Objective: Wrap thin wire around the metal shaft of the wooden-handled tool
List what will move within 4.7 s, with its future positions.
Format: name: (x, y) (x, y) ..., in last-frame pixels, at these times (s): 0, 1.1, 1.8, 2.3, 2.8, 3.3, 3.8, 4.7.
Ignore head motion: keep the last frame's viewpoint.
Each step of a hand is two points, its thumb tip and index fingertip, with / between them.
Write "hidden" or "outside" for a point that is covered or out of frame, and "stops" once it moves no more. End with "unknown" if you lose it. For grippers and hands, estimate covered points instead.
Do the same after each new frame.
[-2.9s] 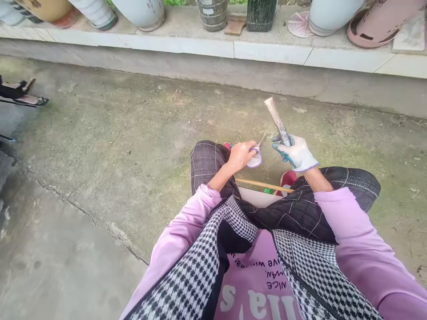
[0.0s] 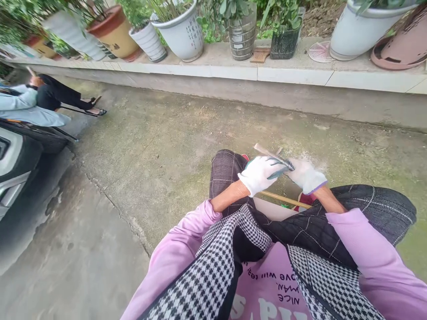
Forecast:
wooden-handled tool with metal shaft: (275, 157) (292, 144) (281, 189) (278, 156) (288, 180) (282, 167) (284, 180) (282, 186)
thin wire: hidden hidden (276, 180) (284, 176) hidden hidden hidden hidden
left hand: (275, 173)/(284, 168) (281, 166)/(282, 167) (271, 176)/(272, 177) (279, 172)/(280, 175) (279, 170)/(281, 173) (275, 172)/(276, 176) (279, 173)/(280, 175) (273, 163)/(276, 166)
right hand: (282, 167)/(282, 168) (288, 159)/(294, 159) (297, 194)/(296, 190) (286, 168)/(285, 164) (296, 189)/(294, 182) (296, 176)/(294, 174) (296, 192)/(293, 187) (297, 197)/(292, 192)

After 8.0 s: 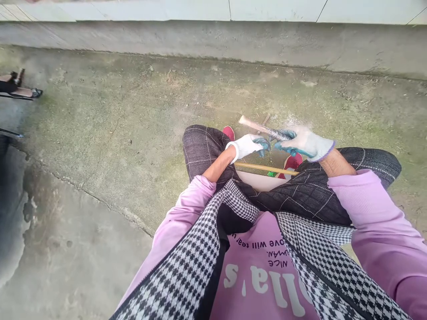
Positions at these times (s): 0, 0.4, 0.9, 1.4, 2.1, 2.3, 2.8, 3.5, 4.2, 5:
wooden-handled tool with metal shaft: (266, 130) (272, 140) (267, 129) (272, 148) (268, 131) (271, 139) (270, 145) (268, 154) (271, 133) (272, 122)
left hand: (264, 148)/(268, 150) (258, 144)/(260, 148) (263, 142)/(267, 145) (256, 142)/(259, 144) (263, 144)/(266, 148) (256, 141)/(258, 144) (262, 142)/(264, 144) (255, 141)/(260, 144) (256, 139)/(259, 139) (262, 142)/(268, 144)
right hand: (273, 147)/(273, 144) (286, 149)/(286, 148) (275, 147)/(273, 143) (289, 152)/(286, 154) (279, 143)/(280, 140) (283, 148)/(285, 146) unknown

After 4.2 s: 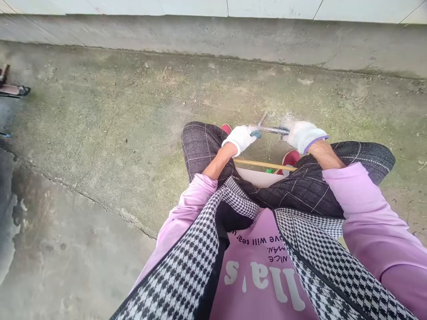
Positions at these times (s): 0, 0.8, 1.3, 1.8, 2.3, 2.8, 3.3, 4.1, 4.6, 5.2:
wooden-handled tool with metal shaft: (270, 130) (271, 119) (266, 152) (268, 126) (263, 148) (271, 139) (270, 139) (269, 138) (271, 140) (269, 117)
left hand: (255, 136)/(258, 136) (261, 139)/(267, 141) (254, 136)/(258, 138) (261, 140)/(265, 143) (255, 133)/(259, 135) (257, 139)/(261, 141) (258, 135)/(261, 136) (256, 136)/(261, 137) (251, 138)/(254, 139) (257, 138)/(263, 140)
right hand: (284, 139)/(283, 138) (279, 135)/(278, 132) (282, 159)/(282, 156) (281, 138)/(281, 135) (278, 157)/(277, 154) (282, 147)/(283, 144) unknown

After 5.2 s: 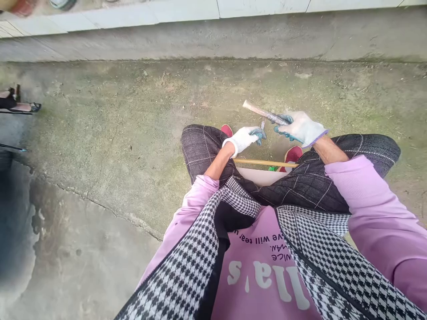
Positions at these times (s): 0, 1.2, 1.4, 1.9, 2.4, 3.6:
wooden-handled tool with metal shaft: (267, 115) (316, 3) (318, 14) (294, 73) (300, 103) (301, 103)
thin wire: hidden (286, 12) (285, 48) (269, 108) hidden hidden
left hand: (257, 136)/(263, 138) (252, 24)/(258, 28) (253, 76)/(260, 79) (251, 118)/(255, 117) (262, 143)/(264, 141) (267, 152)/(267, 151)
right hand: (274, 131)/(275, 128) (290, 47)/(295, 40) (296, 51)/(302, 44) (280, 94)/(284, 87) (284, 117)/(290, 111) (282, 113)/(289, 111)

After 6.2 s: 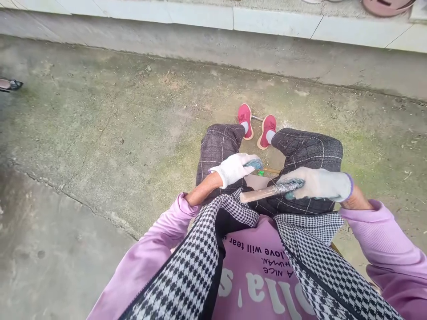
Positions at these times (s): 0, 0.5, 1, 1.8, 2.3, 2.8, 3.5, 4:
wooden-handled tool with metal shaft: (272, 190) (271, 159) (266, 164) (239, 176) (243, 174) (242, 156) (267, 131) (261, 106)
right hand: (284, 198)/(279, 193) (287, 167)/(283, 165) (273, 181)/(272, 179) (257, 185)/(252, 181) (259, 151)/(246, 147) (253, 156)/(246, 157) (264, 137)/(267, 138) (266, 118)/(262, 121)

